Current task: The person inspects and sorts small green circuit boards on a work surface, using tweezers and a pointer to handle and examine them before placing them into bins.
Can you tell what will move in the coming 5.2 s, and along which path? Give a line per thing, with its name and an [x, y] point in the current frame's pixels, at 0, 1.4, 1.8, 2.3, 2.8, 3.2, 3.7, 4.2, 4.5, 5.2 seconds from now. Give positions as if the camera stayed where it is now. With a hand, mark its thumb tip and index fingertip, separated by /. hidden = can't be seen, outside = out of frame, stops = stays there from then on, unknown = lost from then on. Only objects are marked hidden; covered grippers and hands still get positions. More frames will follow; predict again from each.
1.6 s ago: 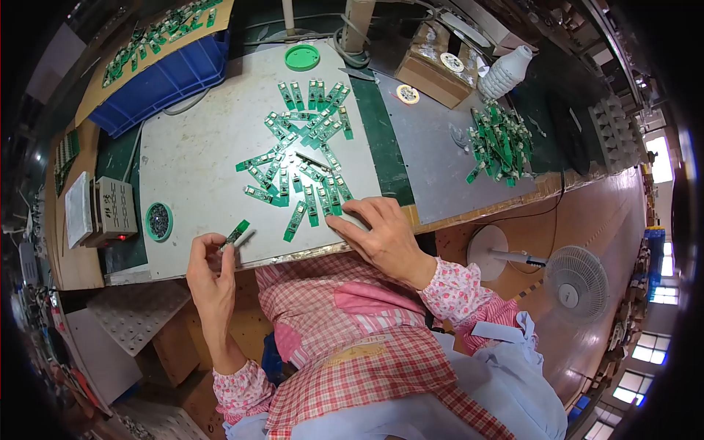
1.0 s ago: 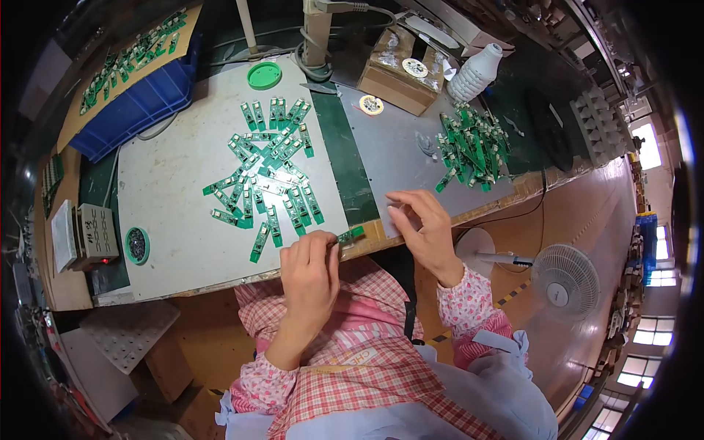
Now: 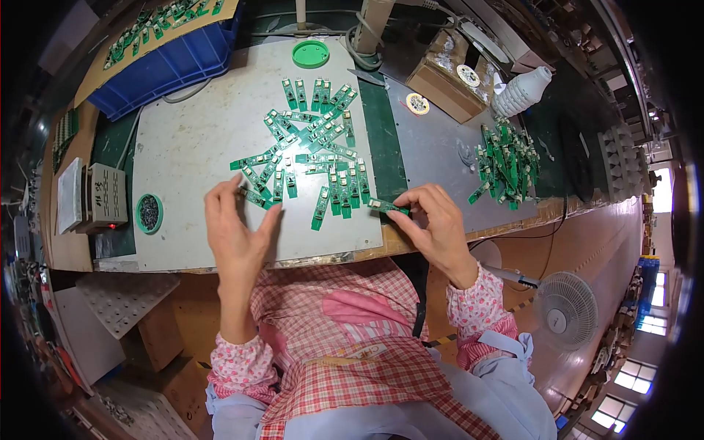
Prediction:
small green circuit board: [386, 207] [266, 226] [266, 215] [265, 214] [326, 226] [406, 219] [417, 216] [434, 209] stops
pointed blade with gray taped grip: [466, 154] [466, 154] [466, 154] [466, 154] [466, 154] [466, 165] [482, 225] [474, 225] [465, 219] [467, 226]
left hand: [274, 212]/[245, 179] [256, 238]/[249, 233] [256, 230]/[248, 223] [261, 228]/[249, 224] [317, 243]/[313, 234] [402, 231]/[401, 224] [412, 228]/[412, 219] [428, 227]/[427, 212] stops
right hand: [392, 218]/[402, 206] [412, 130]/[419, 120] [533, 162]/[534, 160] [545, 152]/[550, 150] [504, 155]/[511, 150] [471, 159]/[478, 159] [487, 218]/[476, 211] [470, 225]/[463, 224] [462, 220]/[458, 216] [458, 221]/[455, 217]

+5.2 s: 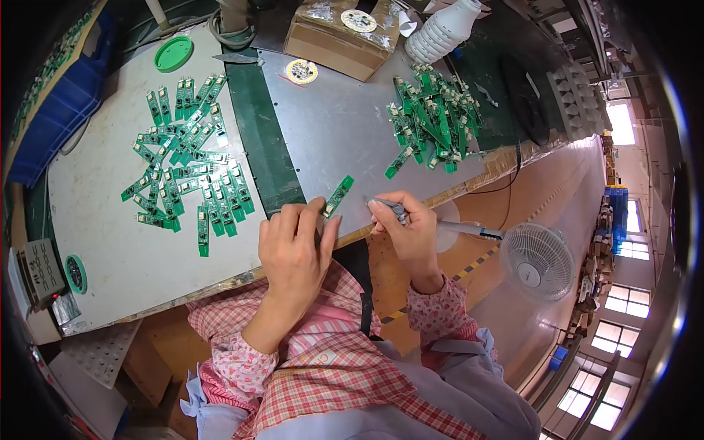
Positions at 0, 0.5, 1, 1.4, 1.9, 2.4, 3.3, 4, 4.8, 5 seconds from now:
pointed blade with gray taped grip: [388, 208] [379, 206] [375, 203] [371, 195] [374, 192] [385, 194] [364, 207] stops
right hand: [373, 206]/[370, 201] [365, 203]/[369, 196] [362, 201]/[366, 193] [356, 191]/[361, 183] [358, 188]/[363, 181] [369, 191]/[367, 188] [349, 202]/[355, 192] stops

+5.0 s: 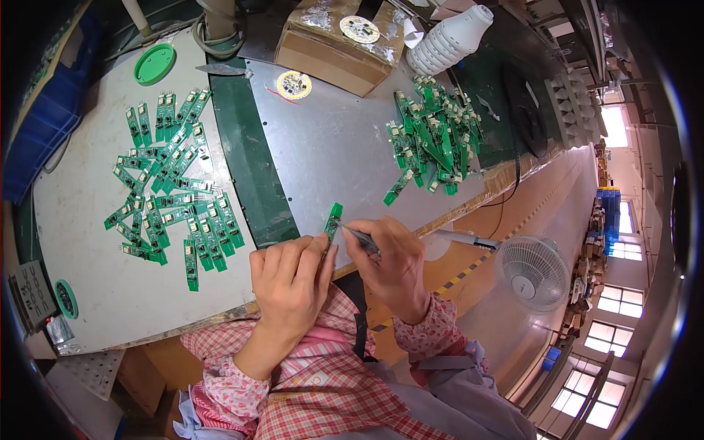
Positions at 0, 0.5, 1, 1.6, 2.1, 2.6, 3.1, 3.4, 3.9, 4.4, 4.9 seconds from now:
pointed blade with gray taped grip: [362, 238] [363, 241] [362, 239] [359, 239] [391, 242] [379, 251] [366, 253] [357, 250] [355, 251] [371, 247] [375, 241]
right hand: [349, 236]/[357, 227] [350, 236]/[357, 229] [354, 237]/[359, 228] [352, 236]/[358, 227] [371, 237]/[376, 227] [360, 247]/[367, 240] [351, 249]/[359, 243] [343, 247]/[351, 241] [340, 247]/[347, 241] [351, 242]/[357, 232] [350, 238]/[356, 230]

